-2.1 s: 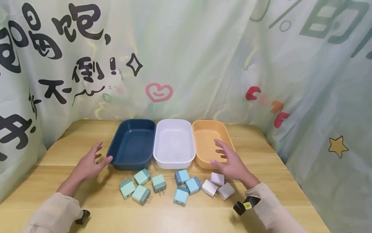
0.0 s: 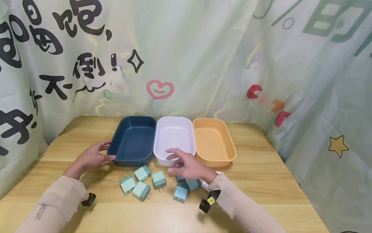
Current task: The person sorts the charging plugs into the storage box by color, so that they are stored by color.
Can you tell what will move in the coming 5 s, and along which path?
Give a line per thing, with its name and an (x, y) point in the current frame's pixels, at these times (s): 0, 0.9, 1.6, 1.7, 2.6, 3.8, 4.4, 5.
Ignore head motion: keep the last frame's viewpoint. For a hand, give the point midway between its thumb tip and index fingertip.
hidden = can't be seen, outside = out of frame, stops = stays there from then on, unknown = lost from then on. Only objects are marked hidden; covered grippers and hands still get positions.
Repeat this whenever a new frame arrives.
mint green charging plug: (159, 180) (159, 180) (158, 180) (158, 180) (157, 179) (154, 172) (150, 166) (147, 158)
right hand: (169, 162) (160, 175) (160, 182) (161, 182) (160, 182) (157, 175) (153, 169) (150, 161)

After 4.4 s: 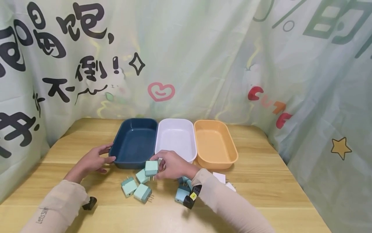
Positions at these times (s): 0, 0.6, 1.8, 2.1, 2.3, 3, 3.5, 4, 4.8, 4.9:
mint green charging plug: (152, 168) (148, 160) (142, 150) (141, 148) (141, 146) (135, 143) (136, 142) (134, 145) (136, 150) (136, 150)
right hand: (155, 171) (151, 163) (145, 152) (145, 150) (144, 149) (138, 145) stops

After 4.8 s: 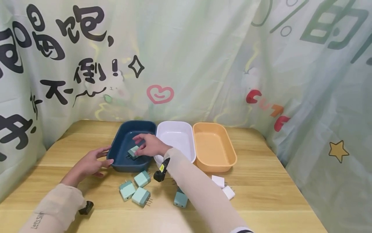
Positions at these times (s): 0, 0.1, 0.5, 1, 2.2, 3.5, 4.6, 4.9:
mint green charging plug: (141, 197) (141, 197) (141, 197) (141, 197) (141, 197) (141, 202) (140, 188) (138, 184)
right hand: (135, 148) (136, 148) (139, 154) (141, 162) (142, 194) (145, 204) (144, 191) (143, 187)

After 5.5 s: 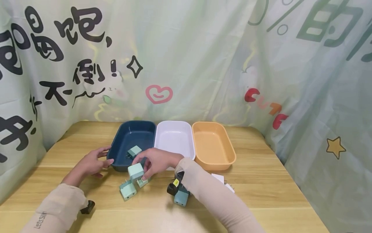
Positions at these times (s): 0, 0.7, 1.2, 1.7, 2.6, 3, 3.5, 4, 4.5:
mint green charging plug: (136, 172) (135, 162) (133, 156) (132, 151) (130, 138) (130, 136) (127, 141) stops
right hand: (140, 175) (139, 164) (136, 158) (135, 154) (133, 141) (133, 139) (134, 136) (132, 139) (131, 149)

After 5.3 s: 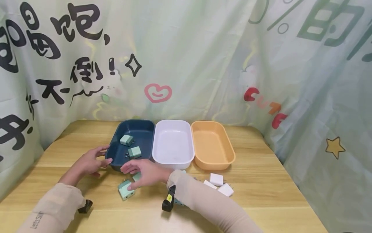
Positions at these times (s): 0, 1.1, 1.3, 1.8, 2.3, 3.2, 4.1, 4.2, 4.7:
mint green charging plug: (126, 190) (126, 190) (125, 189) (120, 185) (115, 175) (124, 143) (132, 136) (133, 136) (135, 138)
right hand: (126, 181) (131, 190) (130, 189) (125, 186) (120, 176) (128, 146) (137, 137) stops

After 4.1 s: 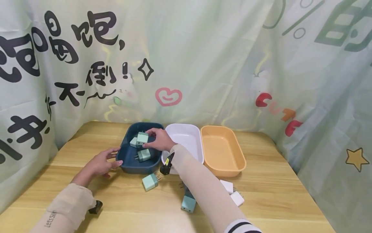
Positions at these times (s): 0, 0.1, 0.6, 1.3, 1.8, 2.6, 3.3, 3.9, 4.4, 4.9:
right hand: (147, 140) (147, 140) (149, 140) (149, 142) (150, 150) (151, 179) (153, 182) (154, 186) stops

